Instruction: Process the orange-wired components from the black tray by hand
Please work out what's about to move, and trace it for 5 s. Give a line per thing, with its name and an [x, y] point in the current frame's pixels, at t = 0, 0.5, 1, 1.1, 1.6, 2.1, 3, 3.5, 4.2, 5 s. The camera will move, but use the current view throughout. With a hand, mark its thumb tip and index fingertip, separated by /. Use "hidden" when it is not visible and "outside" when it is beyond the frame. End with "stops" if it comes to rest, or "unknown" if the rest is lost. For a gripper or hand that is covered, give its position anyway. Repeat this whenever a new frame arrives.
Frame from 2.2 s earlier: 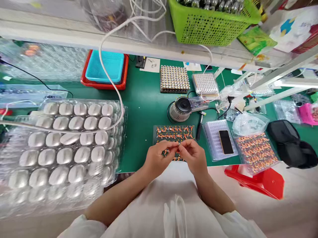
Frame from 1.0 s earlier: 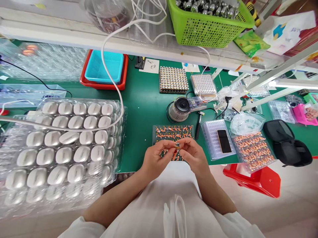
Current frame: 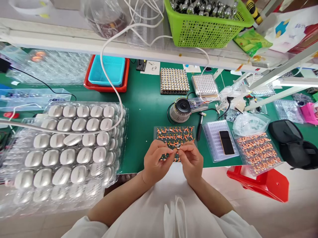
small orange-wired component: [177, 151] [177, 150] [175, 157] [174, 158] [175, 173] [187, 157] hidden hidden hidden hidden
left hand: [174, 152]/[172, 153] [174, 151]/[176, 150] [173, 155]/[175, 155] [173, 156]/[175, 158] [179, 168]/[177, 169] [179, 154]/[172, 154] [174, 152]/[169, 153] [174, 152]/[172, 152] [181, 153]/[181, 149] [185, 153]/[184, 153]
right hand: [180, 151]/[181, 151] [179, 151]/[179, 151] [176, 156]/[177, 154] [176, 157]/[178, 153] [178, 173]/[175, 157] [188, 157]/[187, 157] [187, 150]/[187, 151] [189, 150]/[188, 151] [184, 148]/[186, 151] [191, 150]/[191, 152]

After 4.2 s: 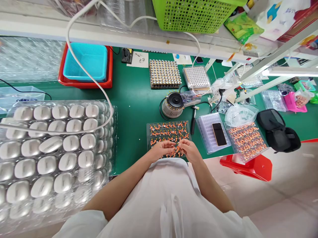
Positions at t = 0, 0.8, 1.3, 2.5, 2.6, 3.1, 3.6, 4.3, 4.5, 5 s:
small orange-wired component: [178, 145] [183, 147] [187, 145] [177, 118] [183, 112] [182, 110] [173, 143] [173, 148] stops
left hand: [175, 149]/[176, 144] [180, 148]/[179, 148] [181, 146]/[180, 145] [157, 137]/[159, 136] [156, 136]/[157, 135] [155, 129]/[157, 129] [168, 139]/[167, 138] [172, 149]/[173, 145] stops
right hand: [179, 144]/[180, 146] [186, 145]/[186, 147] [190, 145]/[191, 147] [177, 116]/[179, 118] [183, 109]/[183, 112] [181, 107]/[183, 111] [175, 145]/[174, 146] [176, 149]/[177, 152] [176, 147]/[177, 150] [175, 146]/[176, 149]

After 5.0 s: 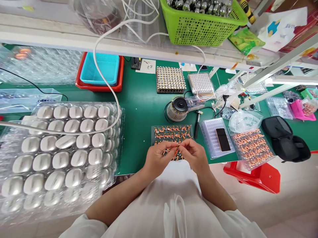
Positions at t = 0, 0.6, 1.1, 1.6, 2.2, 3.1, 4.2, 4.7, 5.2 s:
small orange-wired component: [178, 148] [179, 145] [177, 145] [176, 149] [179, 149] [178, 152] [186, 148] hidden hidden
left hand: [175, 149]/[178, 146] [177, 150]/[182, 147] [176, 150]/[176, 147] [176, 150]/[168, 151] [178, 151]/[177, 150] [178, 150]/[177, 150] [172, 148]/[168, 148] [171, 149]/[168, 149] [174, 149]/[173, 144]
right hand: [180, 147]/[181, 150] [180, 145]/[180, 148] [178, 147]/[179, 139] [180, 151]/[179, 147] [180, 151]/[180, 147] [179, 154]/[180, 151] [187, 149]/[186, 150] [180, 149]/[179, 147] [180, 146]/[179, 149]

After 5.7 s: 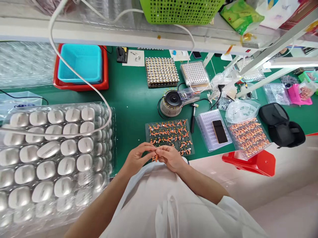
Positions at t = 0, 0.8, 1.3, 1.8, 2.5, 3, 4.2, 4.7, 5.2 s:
small orange-wired component: [156, 155] [178, 107] [167, 122] [167, 142] [168, 143] [167, 142] [166, 146] stops
left hand: [154, 154]/[156, 150] [148, 139]/[148, 138] [155, 134]/[155, 133] [165, 143]/[168, 139] [166, 145]/[170, 142] [165, 146]/[170, 141] [164, 146]/[167, 142] [165, 146]/[165, 141] [165, 150]/[160, 148]
right hand: [156, 151]/[156, 155] [178, 104]/[178, 109] [169, 120]/[170, 122] [169, 145]/[169, 147] [171, 145]/[171, 148] [169, 143]/[170, 147] [168, 144]/[168, 143] [168, 143]/[169, 144] [170, 147]/[169, 147]

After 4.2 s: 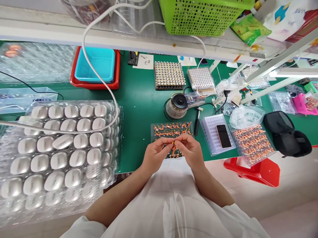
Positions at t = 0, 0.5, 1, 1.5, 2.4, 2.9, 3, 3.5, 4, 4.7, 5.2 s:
small orange-wired component: [174, 145] [175, 145] [176, 146] [177, 145] [176, 149] [176, 147] [176, 149] [173, 156] [178, 143] [185, 145] hidden
left hand: [173, 145]/[175, 141] [173, 144]/[173, 140] [174, 148]/[169, 146] [175, 148]/[176, 146] [175, 147]/[175, 147] [175, 147]/[175, 148] [176, 148]/[175, 149] [176, 151]/[174, 153] [179, 142]/[179, 143] [180, 143]/[180, 142] [164, 141]/[164, 142]
right hand: [176, 142]/[176, 142] [177, 142]/[177, 143] [179, 145]/[177, 145] [180, 148]/[178, 145] [178, 149]/[181, 148] [180, 149]/[178, 148] [179, 149]/[178, 150] [177, 151]/[179, 149] [182, 141]/[186, 142] [187, 144]/[186, 146] [176, 147]/[176, 147]

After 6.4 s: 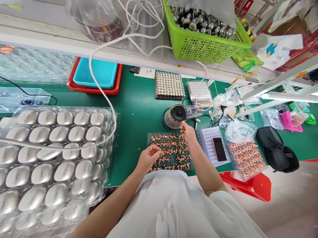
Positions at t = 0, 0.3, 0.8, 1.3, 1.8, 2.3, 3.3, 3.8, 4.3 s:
small orange-wired component: [182, 125] [179, 126] [171, 156] [177, 162] [177, 163] [177, 163] [173, 165] stops
left hand: [161, 151]/[160, 151] [159, 151]/[157, 150] [170, 154]/[170, 152] [176, 164]/[178, 159] [175, 165]/[177, 161] [174, 166]/[178, 162] [171, 162]/[162, 161] [172, 164]/[169, 162] [172, 168]/[172, 166]
right hand: [184, 121]/[182, 126] [179, 121]/[181, 125] [175, 160]/[175, 162] [180, 166]/[181, 169] [180, 165]/[181, 170] [178, 164]/[179, 168] [176, 165]/[175, 158] [176, 164]/[174, 162] [175, 169]/[174, 166]

